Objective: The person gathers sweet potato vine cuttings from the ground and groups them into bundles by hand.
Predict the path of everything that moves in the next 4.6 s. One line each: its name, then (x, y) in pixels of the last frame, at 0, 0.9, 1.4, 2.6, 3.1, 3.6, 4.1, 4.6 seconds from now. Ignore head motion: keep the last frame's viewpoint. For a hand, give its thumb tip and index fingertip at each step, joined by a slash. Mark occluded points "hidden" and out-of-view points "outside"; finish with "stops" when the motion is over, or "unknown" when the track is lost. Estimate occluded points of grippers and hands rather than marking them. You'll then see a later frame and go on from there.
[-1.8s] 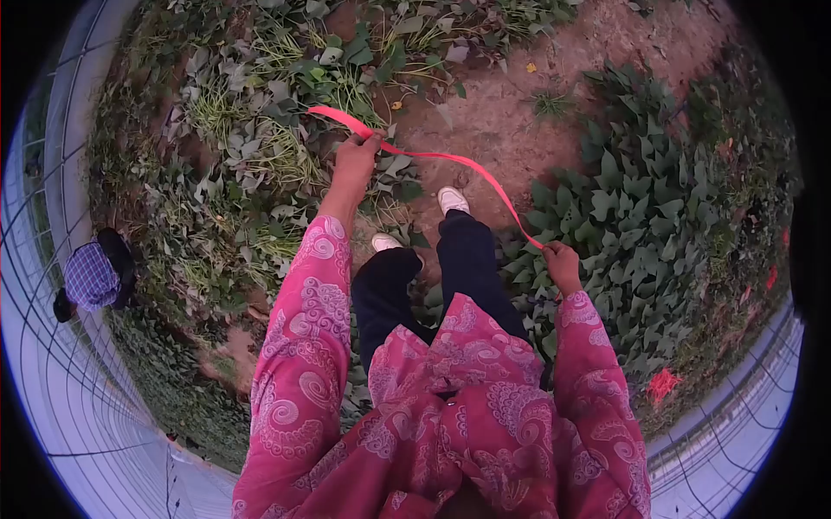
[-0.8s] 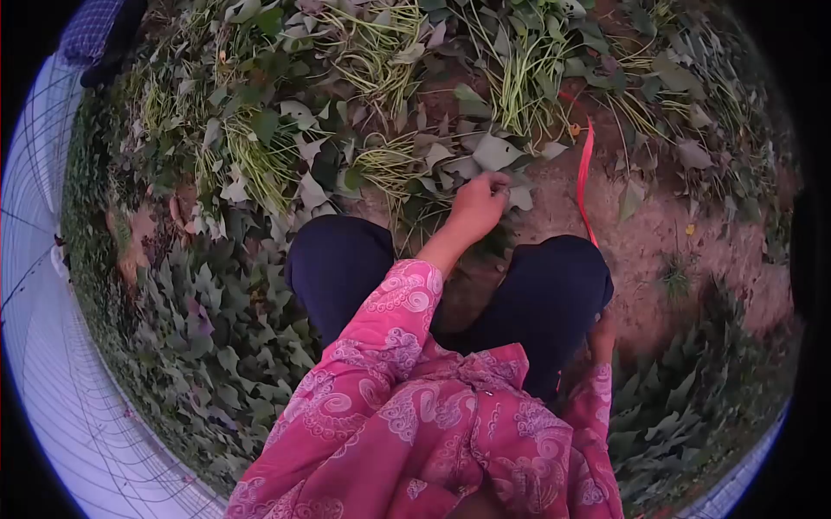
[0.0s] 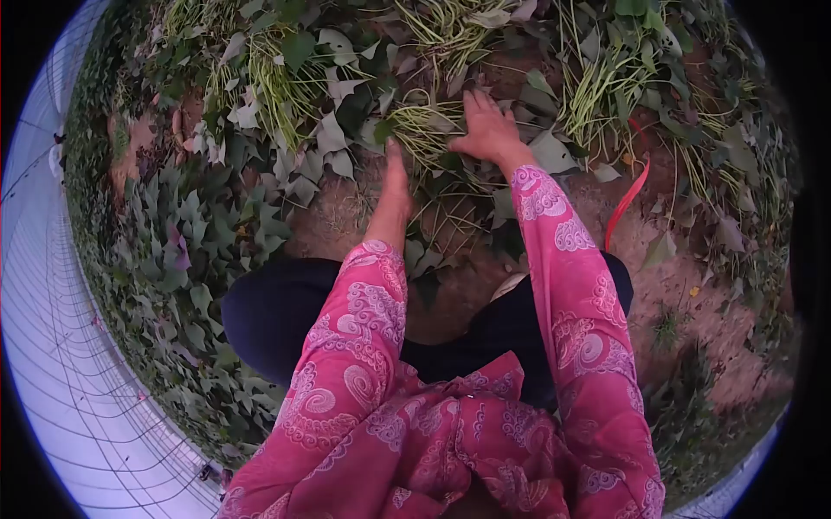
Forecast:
bundle of sweet potato vine cuttings: (428, 140) (414, 186) (508, 107) (667, 188) (714, 192) (691, 193) (650, 131) hidden
bunch of long-stemmed vine cuttings: (604, 88) (604, 88) (604, 88) (604, 88) (631, 125) (672, 203) hidden hidden
bunch of curly vine cuttings: (452, 29) (452, 29) (452, 29) (452, 29) (452, 29) (452, 29) (452, 29) outside
left hand: (385, 143)/(404, 147) (425, 194)/(423, 187) (528, 184)/(499, 134) (596, 96)/(602, 101) (724, 95)/(732, 85) (751, 178)/(728, 144) (638, 50)/outside (467, 56)/(434, 13)
right hand: (456, 146)/(471, 91) (410, 210)/(437, 168) (497, 114)/(508, 74) (667, 201)/(673, 163) (743, 197)/(744, 181) (736, 234)/(720, 187) (663, 152)/(632, 122) unknown

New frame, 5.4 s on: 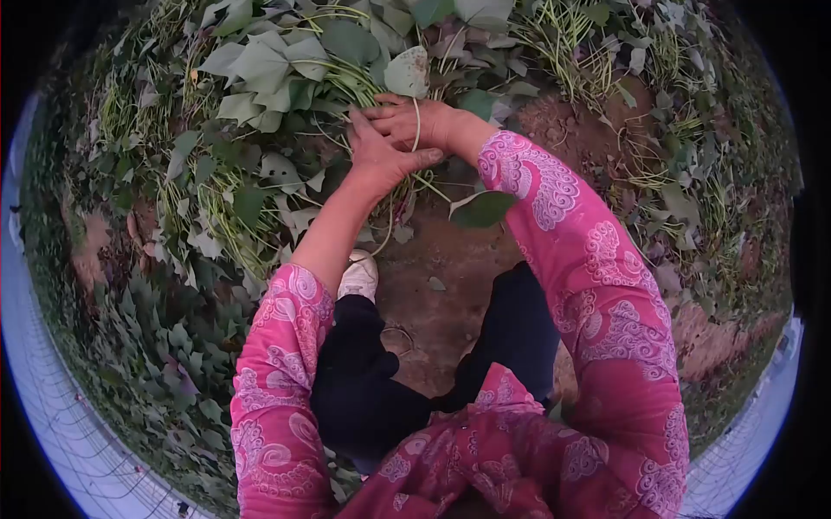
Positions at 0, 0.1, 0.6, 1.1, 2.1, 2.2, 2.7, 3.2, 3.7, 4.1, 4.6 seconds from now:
bundle of sweet potato vine cuttings: (357, 91) (368, 93) (408, 106) (413, 102) (407, 101) (412, 97) (410, 112) (410, 112) (410, 112) (410, 112) (437, 149)
bunch of leafy vine cuttings: hidden hidden outside (564, 21) (476, 110) (474, 105) hidden hidden hidden hidden hidden
bunch of green vine cuttings: (231, 223) (231, 223) (231, 223) (231, 223) (231, 223) (231, 223) (231, 223) (245, 181) (205, 260) (200, 258) (403, 22)
left hand: (430, 157)/(347, 111) (442, 162)/(354, 107) (430, 147)/(361, 108) (431, 148)/(363, 106) (438, 152)/(378, 106) (433, 151)/(375, 105) (232, 202)/(180, 202) (270, 181)/(235, 189) (192, 270)/(190, 264) (192, 276)/(187, 247) (429, 125)/(434, 123)
right hand: (406, 148)/(376, 149) (402, 152)/(373, 147) (549, 40)/outside (551, 69)/(577, 46) (438, 145)/(430, 147) (426, 138)/(421, 145) (445, 130)/(445, 138) (438, 131)/(439, 140) (449, 129)/(446, 137) (439, 133)/(441, 138) (489, 180)/(484, 171)

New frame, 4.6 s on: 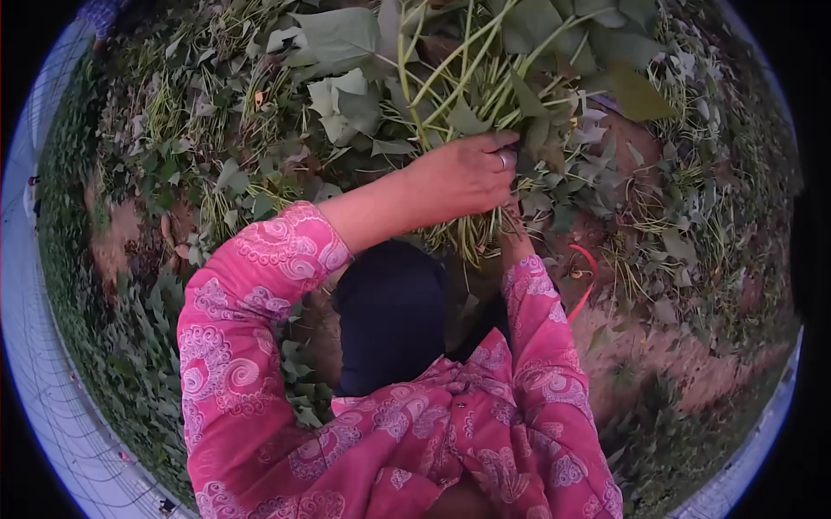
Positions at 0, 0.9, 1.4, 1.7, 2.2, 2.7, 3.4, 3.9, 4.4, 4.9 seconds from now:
red plastic ribbon: (591, 279) (591, 279) (591, 279) (591, 279) (591, 279) (591, 279) (591, 279) (591, 279) (592, 274) (575, 259)
bundle of sweet potato vine cuttings: (474, 195) (470, 168) (468, 171) (460, 186) (495, 114) (653, 411) (588, 387) (571, 375) stops
left hand: (487, 189)/(492, 188) (429, 169)/(405, 171) (445, 159)/(447, 176) (428, 188)/(443, 197) (389, 204)/(403, 191) (645, 361)/(641, 354) (558, 366)/(558, 352) (539, 354)/(541, 336) (547, 313)/(547, 308) (555, 297)/(560, 291)
right hand: (513, 223)/(509, 214) (517, 164)/(508, 159) (498, 162)/(487, 160) (508, 215)/(495, 203) (615, 333)/(602, 305) (639, 445)/(644, 430) (551, 387)/(547, 377) (534, 367)/(531, 363) (533, 373)/(528, 364) (533, 366)/(530, 357)

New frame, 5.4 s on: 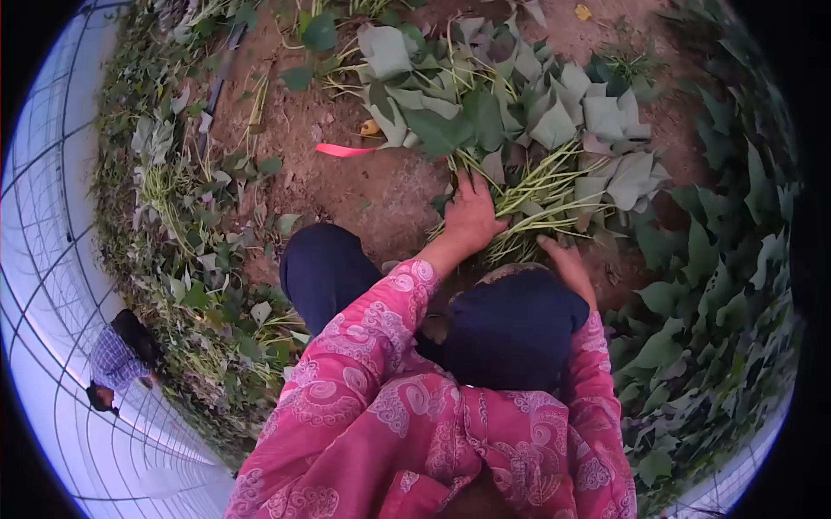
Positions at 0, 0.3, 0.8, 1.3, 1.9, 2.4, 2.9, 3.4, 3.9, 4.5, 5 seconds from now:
bundle of sweet potato vine cuttings: (519, 175) (188, 303) stops
left hand: (505, 222)/(469, 169) (504, 226)/(468, 169) (350, 220)/(340, 199) (255, 214)/(249, 194) (242, 207)/(236, 192) (207, 231)/(196, 220) (240, 222)/(226, 210) (268, 195)/(254, 183) (283, 195)/(269, 182) (361, 133)/(350, 125) (364, 139)/(355, 129)
right hand: (542, 238)/(543, 224) (545, 238)/(544, 227) (322, 287)/(306, 277) (280, 234)/(288, 232) (141, 308)/(114, 268) (148, 394)/(112, 381) (166, 392)/(157, 378) (152, 438)/(113, 416) (174, 381)/(161, 360) (116, 405)/(105, 387) (163, 361)/(155, 343)

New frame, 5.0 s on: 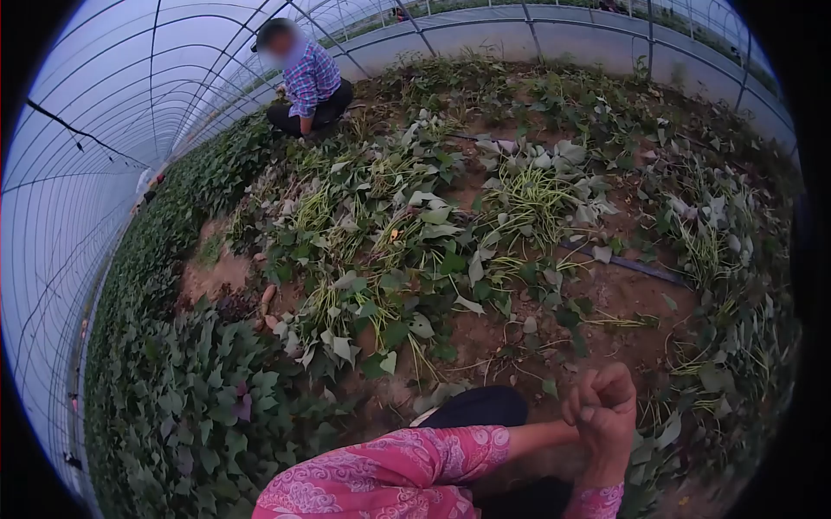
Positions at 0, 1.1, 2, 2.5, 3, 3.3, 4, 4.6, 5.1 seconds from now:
right hand: (585, 418)/(595, 401) (566, 467)/(579, 446) (548, 468)/(562, 440) (549, 470)/(567, 414) (548, 472)/(561, 437) (546, 470)/(554, 453) (542, 470)/(556, 430) stops

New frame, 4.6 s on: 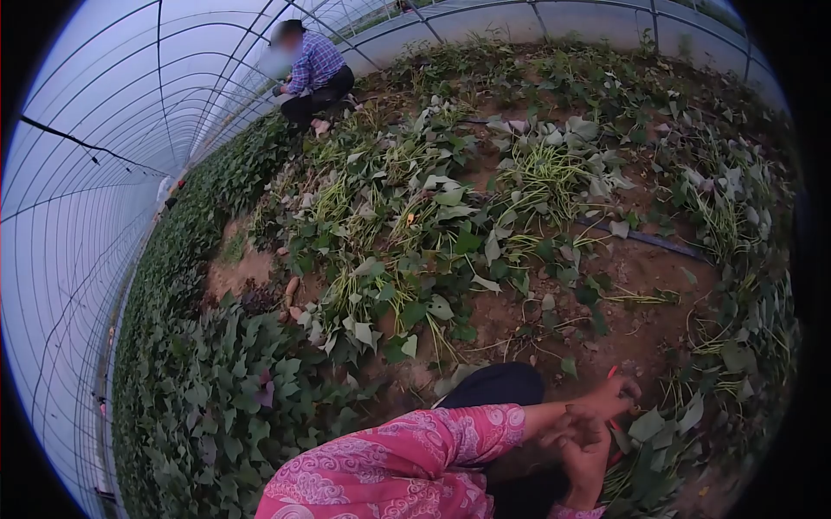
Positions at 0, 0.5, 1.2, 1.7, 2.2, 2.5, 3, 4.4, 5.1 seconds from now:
left hand: (629, 405)/(635, 396) (629, 404)/(637, 396) (629, 402)/(637, 392) (587, 424)/(595, 412) (542, 470)/(547, 467) (426, 502)/(438, 497) (238, 375)/(257, 374) (227, 275)/(240, 281) (228, 296)/(239, 304)
right hand: (551, 449)/(568, 410) (552, 449)/(572, 405) (542, 453)/(558, 408) (511, 447)/(516, 421) outside/(470, 508) outside outside unknown

